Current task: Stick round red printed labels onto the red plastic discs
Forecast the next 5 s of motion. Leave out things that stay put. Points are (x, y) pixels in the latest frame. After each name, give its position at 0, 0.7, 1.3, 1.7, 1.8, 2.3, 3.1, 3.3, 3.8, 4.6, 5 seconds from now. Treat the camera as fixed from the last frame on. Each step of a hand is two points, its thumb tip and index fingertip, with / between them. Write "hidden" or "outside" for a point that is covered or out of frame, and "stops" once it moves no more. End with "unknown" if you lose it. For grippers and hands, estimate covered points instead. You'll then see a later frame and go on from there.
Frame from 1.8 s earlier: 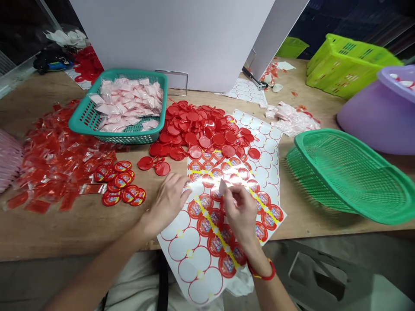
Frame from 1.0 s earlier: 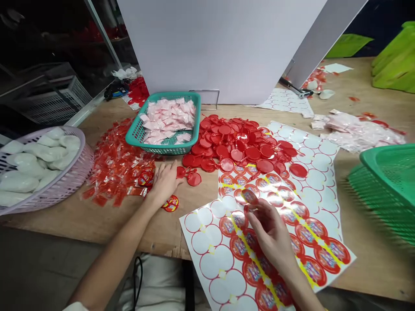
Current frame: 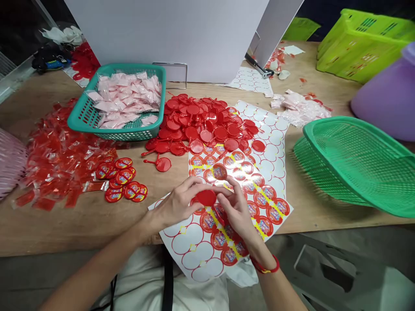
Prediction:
red plastic disc with stem: (205, 198) hidden hidden hidden (157, 281) (192, 192) (194, 190) (193, 191) (194, 191) (195, 193) (187, 191)
round red printed label: (220, 172) (217, 170) (221, 174) (220, 171) (221, 168) (224, 164) (195, 190) (195, 191) (194, 191) (195, 193) (188, 191)
left hand: (200, 201)/(210, 191) (166, 288)/(181, 288) unknown
right hand: (220, 194)/(224, 179) (204, 201)/(216, 174) (205, 203)/(220, 178) (205, 199)/(219, 174) (205, 195)/(220, 170) (208, 189)/(223, 168) (201, 188)/(200, 191) (200, 188)/(200, 192) (199, 188)/(198, 192) (195, 192)/(193, 189) (195, 200)/(191, 202)

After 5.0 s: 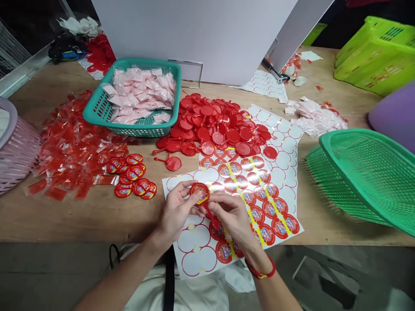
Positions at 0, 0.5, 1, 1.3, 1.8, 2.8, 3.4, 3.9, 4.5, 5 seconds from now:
white sheet of round red labels: (231, 216) (231, 216) (231, 216) (231, 216) (229, 219) (238, 217) (235, 217) (234, 218) (223, 219) (225, 215)
red plastic disc with stem: (200, 193) (201, 202) (131, 162) (130, 167) stops
round red printed label: (200, 193) (200, 201) (131, 162) (130, 167) stops
round red printed label: hidden hidden hidden hidden hidden hidden hidden (220, 187) (226, 180) (226, 182)
left hand: (206, 191)/(197, 184) (202, 207)/(197, 201) (139, 168)/(140, 155) (196, 192)/(196, 176) (203, 194)/(200, 189) (218, 201)/(221, 201) (216, 197)/(216, 193) (211, 195)/(219, 184) (202, 189)/(209, 179) (220, 183)/(220, 187)
right hand: (209, 203)/(204, 204) (206, 206)/(205, 211) (215, 204)/(213, 200) (226, 212)/(223, 208) (226, 206)/(224, 200) (221, 195)/(220, 193) (221, 193)/(218, 194) (223, 192)/(216, 194) (234, 182)/(234, 187) (233, 180)/(232, 182)

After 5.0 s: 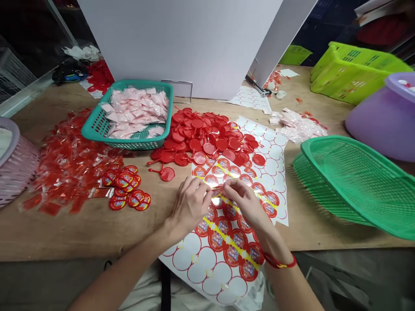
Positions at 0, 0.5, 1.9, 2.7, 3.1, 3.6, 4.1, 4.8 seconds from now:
white sheet of round red labels: (219, 235) (219, 235) (219, 235) (219, 235) (219, 235) (219, 235) (219, 235) (218, 224)
red plastic disc with stem: (167, 174) (170, 171) (201, 203) (202, 202) (202, 207) (203, 200) (178, 199) hidden
round red printed label: (217, 190) (222, 178) (202, 203) (202, 202) (202, 207) (203, 200) (178, 199) hidden
left hand: (212, 191)/(211, 196) (169, 175)/(169, 173) (202, 217)/(205, 187) (201, 212)/(204, 199) (204, 211)/(208, 202) (207, 201)/(198, 193) (179, 197)/(178, 192) (211, 191)/(211, 191)
right hand: (223, 188)/(223, 190) (226, 194)/(226, 183) (208, 202)/(206, 204) (206, 205)/(207, 195) (207, 200)/(204, 206) (211, 207)/(207, 211) (200, 209)/(199, 212) (222, 195)/(221, 189)

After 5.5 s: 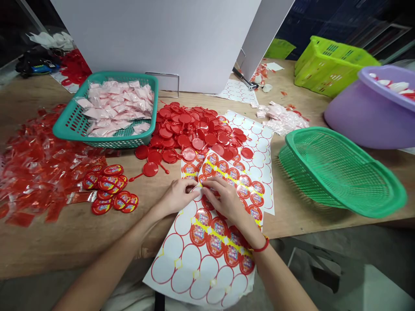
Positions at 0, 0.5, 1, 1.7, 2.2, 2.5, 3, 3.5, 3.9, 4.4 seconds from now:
white sheet of round red labels: (214, 226) (214, 229) (214, 225) (205, 222) stops
red plastic disc with stem: (150, 169) (150, 169) (150, 169) (150, 169) (151, 168) (182, 179) (197, 196) stops
round red printed label: hidden hidden (203, 184) (195, 192) (207, 174) (215, 167) (207, 175) (198, 193) stops
left hand: (198, 192)/(197, 196) (198, 194)/(194, 198) (195, 191)/(197, 189) (190, 184)/(191, 192) (153, 173)/(152, 162) (175, 173)/(177, 182) (198, 203)/(197, 188) stops
right hand: (205, 188)/(200, 186) (205, 189)/(200, 190) (207, 184)/(208, 189) (200, 196)/(197, 192) (208, 193)/(209, 179) (210, 191)/(215, 172) (207, 191)/(209, 181) (204, 193)/(202, 195) stops

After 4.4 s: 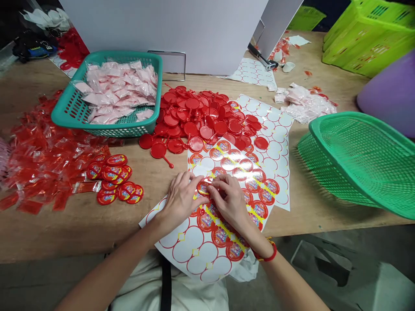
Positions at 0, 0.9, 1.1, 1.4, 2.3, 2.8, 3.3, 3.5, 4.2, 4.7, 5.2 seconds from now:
white sheet of round red labels: (211, 212) (211, 212) (211, 212) (211, 212) (213, 213) (215, 217) (219, 223) (219, 223) (225, 223) (215, 212) (215, 210)
round red printed label: hidden hidden hidden hidden hidden hidden hidden hidden (221, 166) (229, 149) (225, 143)
left hand: (206, 196)/(203, 180) (205, 182)/(198, 173) (206, 184)/(197, 178) (211, 198)/(202, 191) (209, 164)/(208, 158) (221, 164)/(221, 164) (215, 168)/(223, 159) (216, 169)/(219, 162) (214, 171)/(216, 163) (207, 159)/(214, 149) (209, 160)/(218, 153)
right hand: (210, 185)/(208, 187) (211, 193)/(207, 196) (211, 192)/(208, 199) (212, 191)/(212, 199) (212, 196)/(210, 192) (223, 161)/(220, 158) (225, 164)/(220, 167) (220, 167)/(217, 166) (221, 166)/(217, 168) (234, 149)/(233, 154) (226, 145)/(228, 141)

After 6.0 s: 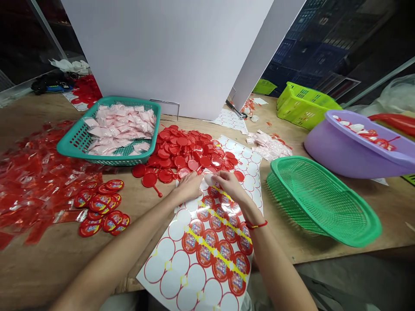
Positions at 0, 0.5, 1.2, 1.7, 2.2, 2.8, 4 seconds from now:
white sheet of round red labels: (202, 244) (210, 253) (214, 257) (255, 245) (225, 224) (208, 189) (208, 189)
red plastic disc with stem: (149, 180) (149, 180) (149, 180) (149, 180) (149, 180) (152, 179) (192, 221)
round red printed label: (210, 180) (208, 187) (204, 192) (230, 194) (238, 198) (215, 174) (196, 219)
left hand: (198, 189)/(204, 180) (199, 188)/(198, 193) (198, 204)/(197, 189) (210, 207)/(209, 192) (207, 166)/(206, 164) (154, 184)/(148, 177) (189, 235)/(196, 207)
right hand: (213, 176)/(216, 181) (213, 185)/(213, 191) (209, 191)/(209, 193) (242, 192)/(241, 197) (250, 209)/(247, 197) (207, 193)/(216, 169) (200, 217)/(200, 223)

